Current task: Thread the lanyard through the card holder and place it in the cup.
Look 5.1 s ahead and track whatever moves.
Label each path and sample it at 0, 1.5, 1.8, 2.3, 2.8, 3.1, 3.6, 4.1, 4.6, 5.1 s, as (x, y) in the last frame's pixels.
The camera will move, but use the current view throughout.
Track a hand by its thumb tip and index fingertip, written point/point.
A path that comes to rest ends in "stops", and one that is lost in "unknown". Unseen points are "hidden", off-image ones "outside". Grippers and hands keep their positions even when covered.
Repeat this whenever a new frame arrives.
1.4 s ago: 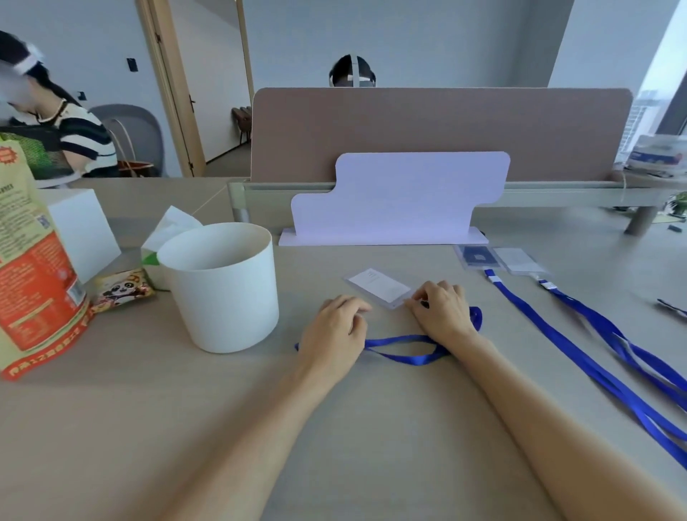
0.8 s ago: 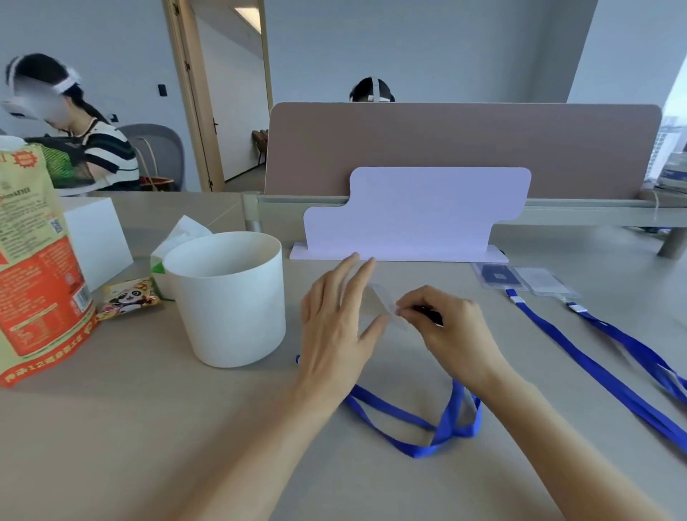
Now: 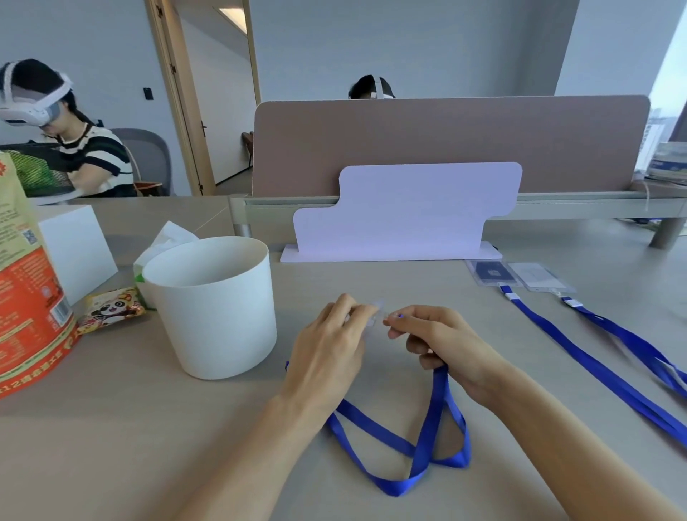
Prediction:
clear card holder with white card: (371, 315) (369, 310) (372, 310) (335, 287) (348, 298) (349, 297) (348, 304) (352, 305) (354, 321) (351, 313)
left hand: (358, 332)/(375, 305) (373, 318)/(364, 314) (368, 315)/(364, 319) (365, 315)/(366, 317) (369, 317)/(371, 323) (368, 316)/(372, 324) (366, 319)/(376, 328) (370, 321)/(371, 325) (375, 333)/(371, 284) (365, 323)/(363, 304)
right hand: (387, 320)/(384, 330) (383, 324)/(374, 324) (386, 324)/(375, 326) (386, 321)/(374, 322) (387, 317)/(378, 320) (384, 318)/(377, 321) (389, 323)/(376, 326) (384, 313)/(379, 332) (391, 335)/(390, 340) (400, 312)/(411, 305)

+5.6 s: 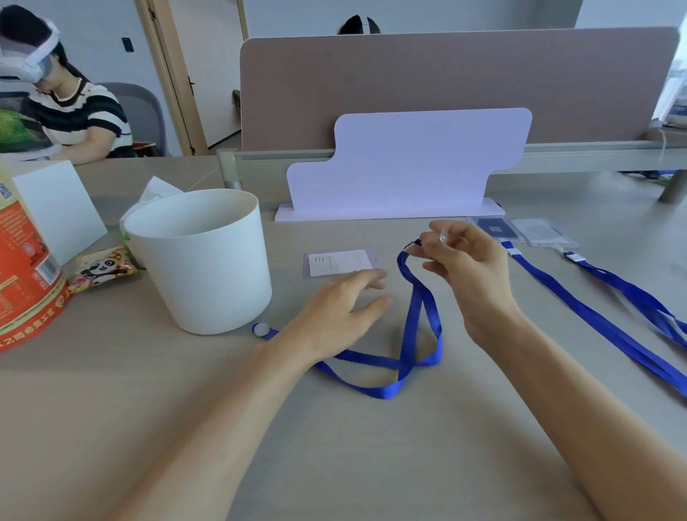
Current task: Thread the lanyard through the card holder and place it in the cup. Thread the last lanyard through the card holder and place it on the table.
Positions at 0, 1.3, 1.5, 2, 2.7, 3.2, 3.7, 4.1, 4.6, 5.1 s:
blue lanyard with round toggle: (404, 354) (343, 305) (324, 269) (332, 248) (169, 148) (193, 216) (206, 240) stops
left hand: (389, 296)/(388, 270) (361, 293)/(373, 283) (333, 254)/(340, 248) (313, 223)/(333, 201) (113, 141)/(116, 151) (157, 179)/(171, 190) (198, 131)/(226, 143) (388, 196)/(404, 193) outside outside
right hand: (426, 239)/(428, 229) (478, 219)/(487, 220) (451, 224)/(452, 235) (332, 284)/(358, 244) (185, 136)/(184, 151) (201, 184)/(210, 178) (266, 133)/(259, 126) (459, 188)/(453, 163) outside outside

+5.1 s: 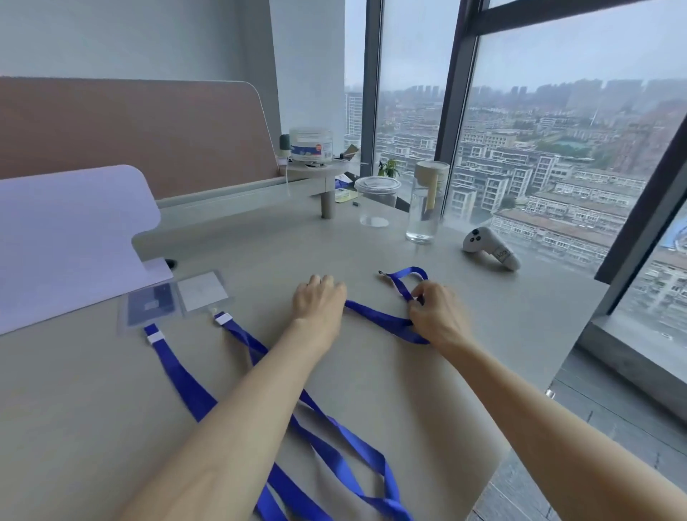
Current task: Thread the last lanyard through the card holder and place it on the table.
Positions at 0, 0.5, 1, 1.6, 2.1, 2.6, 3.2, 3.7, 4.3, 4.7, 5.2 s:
blue lanyard with round toggle: (395, 316) (356, 272) outside outside outside (63, 515) (97, 507) (76, 518) outside outside outside
left hand: (325, 302)/(338, 287) (330, 246)/(344, 248) outside outside outside outside outside outside outside outside outside
right hand: (419, 306)/(413, 299) (342, 310)/(362, 275) (158, 328)/(136, 310) outside outside outside outside outside outside outside outside

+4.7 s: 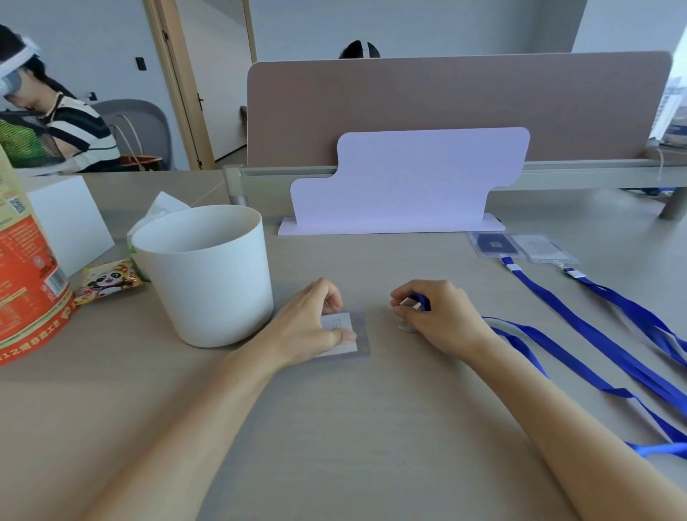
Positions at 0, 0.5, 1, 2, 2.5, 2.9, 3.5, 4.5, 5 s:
clear card holder with white card: (333, 336) (322, 351) (329, 342) (356, 364) (374, 373) (363, 373) (365, 363) (346, 367) (350, 370)
blue lanyard with round toggle: (547, 352) (556, 356) (552, 356) (549, 365) (560, 366) stops
left hand: (352, 330)/(338, 306) (358, 321)/(348, 291) (358, 304)/(357, 283) (372, 309)/(363, 307) (380, 311)/(386, 316) (376, 309)/(376, 320) (372, 298)/(374, 312) (369, 300)/(369, 313) (370, 303)/(367, 313)
right hand: (401, 305)/(393, 300) (394, 314)/(392, 303) (380, 298)/(384, 302) (383, 282)/(385, 281) (379, 280)/(384, 283) (375, 281)/(379, 285) (374, 295)/(379, 295) (373, 301)/(377, 297) (376, 301)/(382, 300)

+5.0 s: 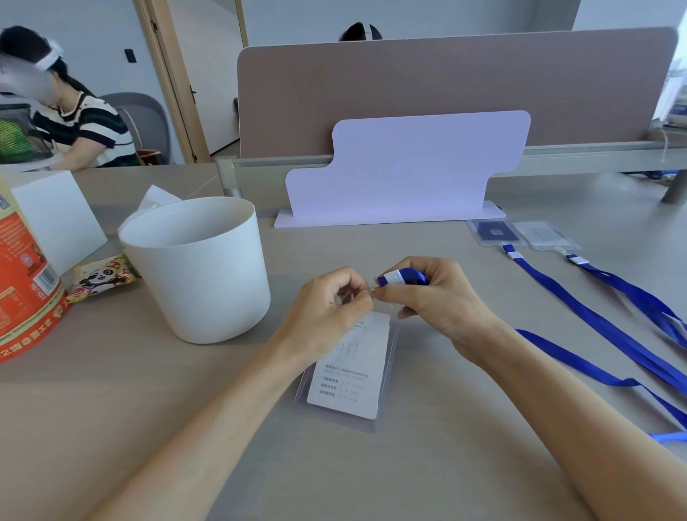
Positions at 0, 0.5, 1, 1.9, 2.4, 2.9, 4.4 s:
clear card holder with white card: (350, 363) (349, 365) (353, 367) (398, 266) (438, 243) (462, 225) (473, 234)
blue lanyard with round toggle: (567, 358) (569, 357) (565, 357) (602, 377) (607, 377) (596, 387) (640, 387)
left hand: (369, 295)/(366, 305) (365, 292)/(365, 308) (366, 295)/(362, 309) (388, 312)/(394, 273) (418, 265)/(418, 250) (432, 247)/(436, 236) (472, 286)/(473, 268)
right hand: (375, 293)/(381, 291) (372, 296)/(378, 295) (373, 297)/(389, 288) (448, 269)/(444, 267) (459, 280)/(456, 280) (465, 276)/(469, 277) outside

